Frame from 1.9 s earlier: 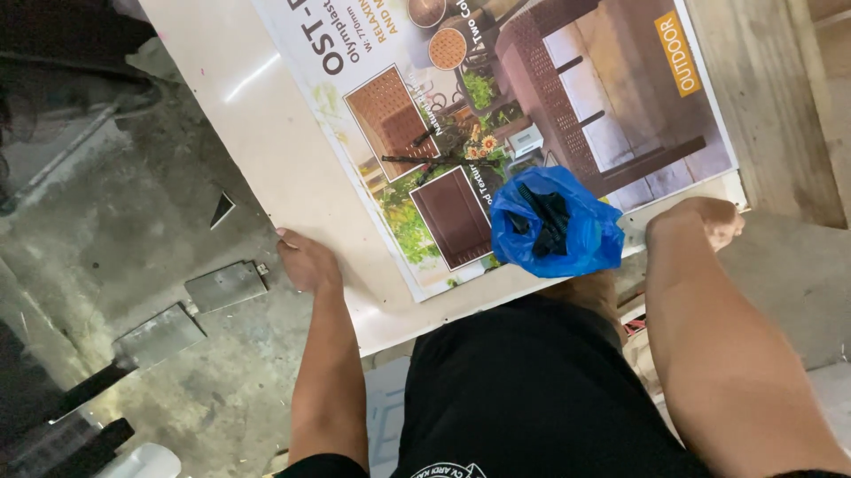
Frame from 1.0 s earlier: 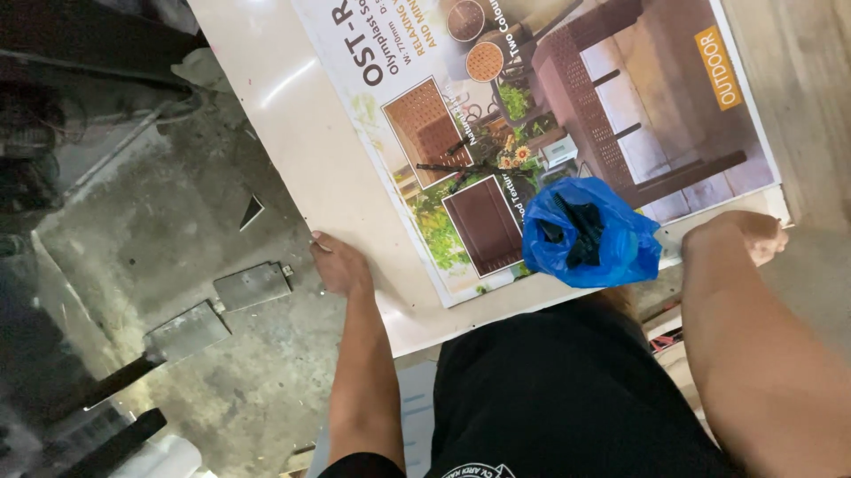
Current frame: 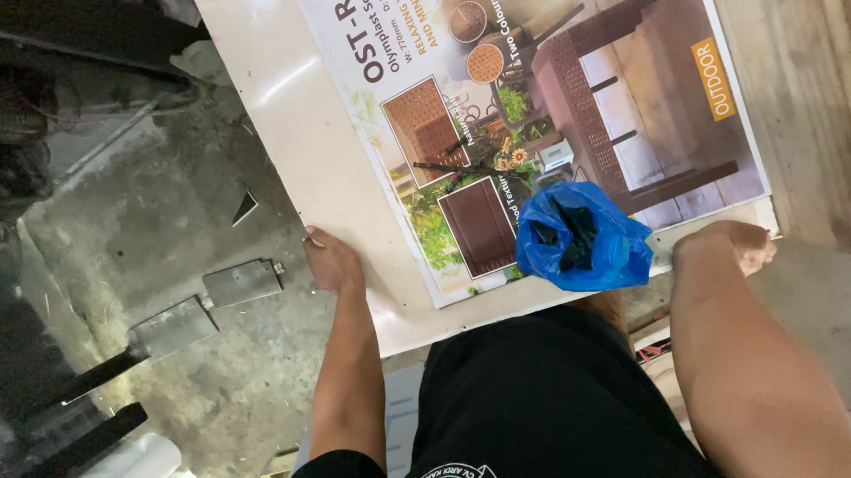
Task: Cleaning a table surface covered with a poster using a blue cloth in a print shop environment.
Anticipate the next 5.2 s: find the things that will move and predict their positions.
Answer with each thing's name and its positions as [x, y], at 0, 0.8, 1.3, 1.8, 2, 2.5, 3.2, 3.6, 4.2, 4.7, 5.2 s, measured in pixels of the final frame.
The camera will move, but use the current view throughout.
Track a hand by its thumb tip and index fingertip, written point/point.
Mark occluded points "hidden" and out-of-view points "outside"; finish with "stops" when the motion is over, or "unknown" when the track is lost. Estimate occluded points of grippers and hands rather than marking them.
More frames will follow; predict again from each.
left hand: [307, 230]/[318, 238] [308, 231]/[319, 237] [307, 229]/[319, 238] [304, 230]/[316, 239] [303, 231]/[316, 242] [441, 224]/[422, 197] [557, 282]/[564, 237] [554, 272]/[564, 235] [550, 266]/[564, 238] stops
right hand: [770, 241]/[748, 238] [771, 249]/[748, 236] [768, 247]/[747, 239] [761, 240]/[741, 242] [757, 241]/[736, 241] [750, 229]/[747, 240] [616, 256]/[614, 222] stops

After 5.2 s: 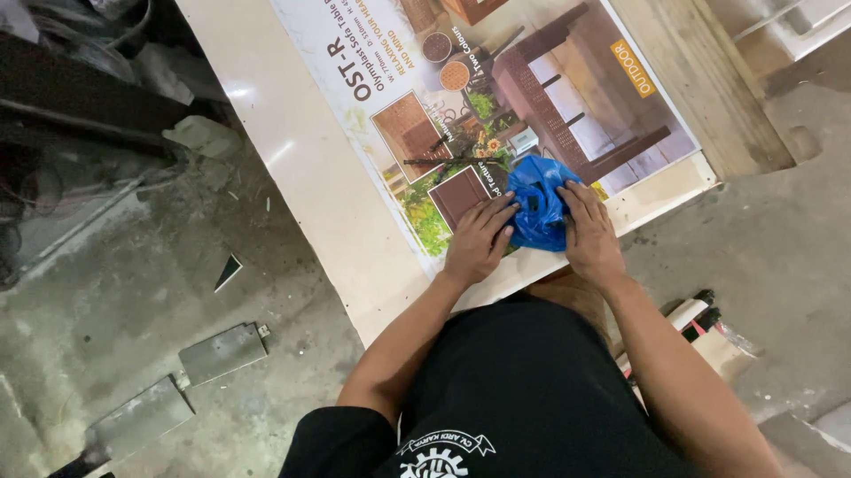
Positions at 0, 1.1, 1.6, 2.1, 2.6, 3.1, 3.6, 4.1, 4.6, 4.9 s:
left hand: [512, 228]/[519, 204] [513, 227]/[521, 203] [514, 227]/[522, 202] [514, 227]/[521, 202] [512, 226]/[520, 202] [513, 228]/[520, 204] [517, 231]/[525, 207] [524, 234]/[526, 199] [522, 238]/[519, 206] [523, 241]/[520, 208]
right hand: [566, 218]/[558, 188] [567, 216]/[560, 186] [569, 215]/[561, 185] [569, 216]/[561, 184] [567, 216]/[558, 185] [567, 218]/[559, 186] [569, 218]/[562, 189] [560, 210]/[559, 182] [512, 226]/[510, 190] [515, 229]/[513, 195]

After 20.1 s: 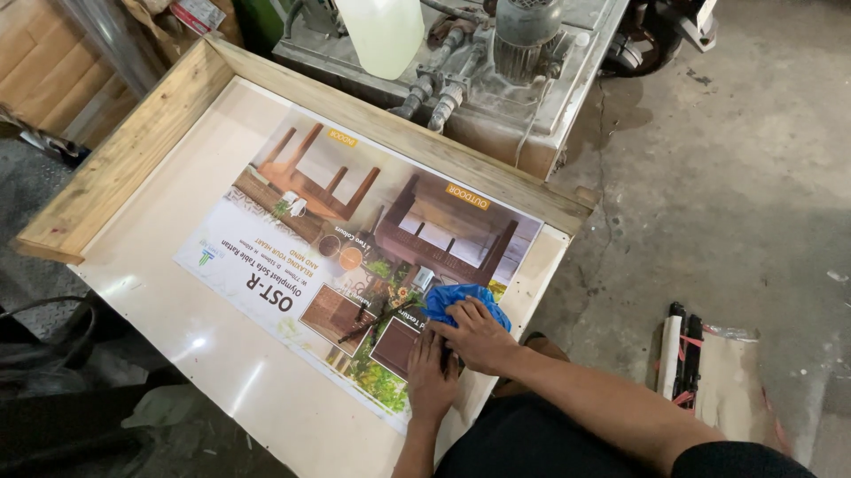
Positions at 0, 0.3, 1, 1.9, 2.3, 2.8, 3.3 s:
left hand: [455, 356]/[438, 330] [455, 357]/[438, 329] [454, 358]/[438, 330] [454, 360]/[437, 330] [452, 359]/[436, 331] [450, 362]/[436, 333] [429, 357]/[412, 335]
right hand: [453, 342]/[433, 321] [450, 342]/[432, 322] [452, 343]/[431, 322] [449, 343]/[430, 323] [450, 343]/[430, 323] [451, 349]/[431, 325] [490, 340]/[484, 317]

